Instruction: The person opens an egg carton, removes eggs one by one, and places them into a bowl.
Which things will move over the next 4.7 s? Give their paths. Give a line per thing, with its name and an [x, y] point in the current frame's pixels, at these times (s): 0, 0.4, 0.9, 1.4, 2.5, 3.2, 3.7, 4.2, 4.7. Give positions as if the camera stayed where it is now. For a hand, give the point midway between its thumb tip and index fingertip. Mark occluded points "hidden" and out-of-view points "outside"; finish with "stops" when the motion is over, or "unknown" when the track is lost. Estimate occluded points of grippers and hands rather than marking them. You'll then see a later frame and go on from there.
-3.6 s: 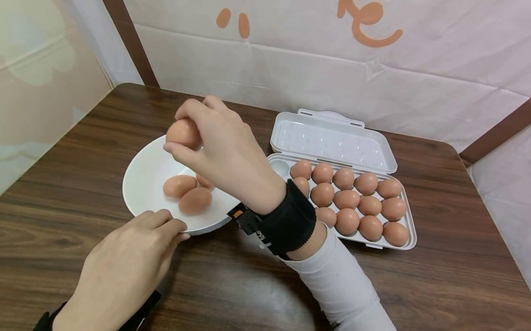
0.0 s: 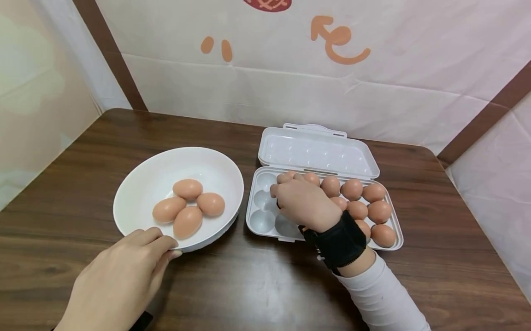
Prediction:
brown egg: [283, 196] hidden hidden hidden [297, 167] [270, 147] [229, 141] [198, 135] [176, 142]
left hand: [165, 258] [168, 259] [167, 254] [175, 248] [167, 254] [172, 248] [170, 250] [168, 254] [173, 250]
right hand: [271, 208] [271, 203] [273, 201] [273, 201] [282, 168] [253, 145] [211, 137] [178, 132] [155, 140]

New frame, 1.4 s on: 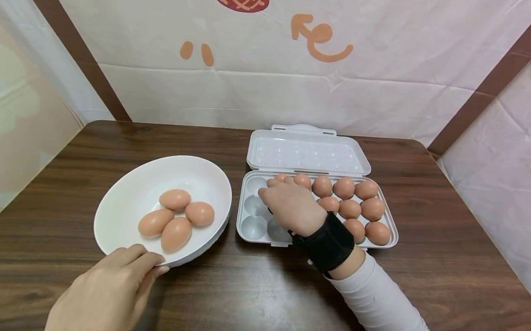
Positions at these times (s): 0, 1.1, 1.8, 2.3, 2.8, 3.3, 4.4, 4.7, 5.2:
brown egg: hidden [284, 169] [253, 150] [208, 146] [174, 142] [152, 151] [163, 184] [164, 185] hidden
left hand: [159, 264] [151, 270] [157, 264] [154, 266] [149, 271] [156, 266] [146, 273] [146, 273] [150, 270]
right hand: [263, 206] [268, 171] [235, 149] [188, 143] [151, 140] [129, 150] [153, 187] [155, 192] [157, 206]

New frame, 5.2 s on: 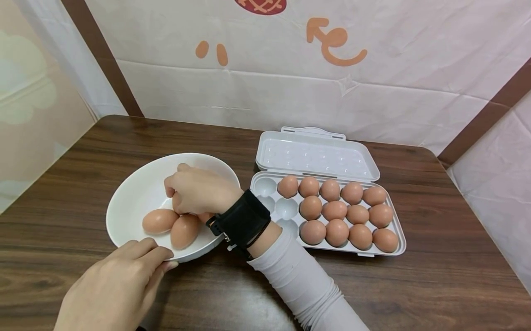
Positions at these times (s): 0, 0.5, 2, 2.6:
right hand: [168, 202] [170, 207] [170, 176] [202, 161]

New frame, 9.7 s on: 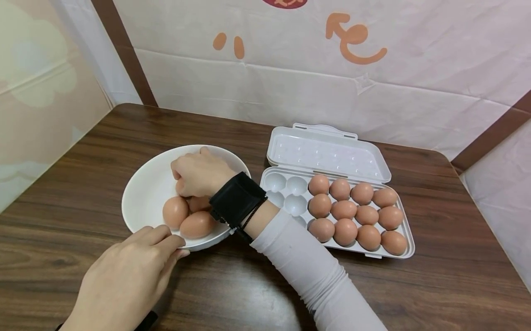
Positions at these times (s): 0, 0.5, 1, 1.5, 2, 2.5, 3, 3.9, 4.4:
brown egg: [321, 230] [321, 230] [321, 230] [321, 230] [321, 230] [317, 230] [316, 228] [286, 189] [229, 173]
right hand: [176, 186] [167, 171] [195, 152] [287, 181] [299, 222] [345, 216] [334, 220] [279, 192] [218, 177]

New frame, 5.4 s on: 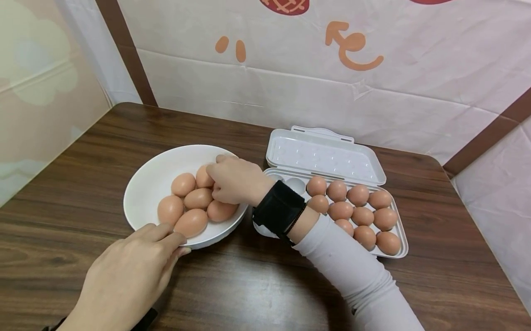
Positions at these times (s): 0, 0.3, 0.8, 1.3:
right hand: [208, 189] [200, 184] [210, 173] [285, 164]

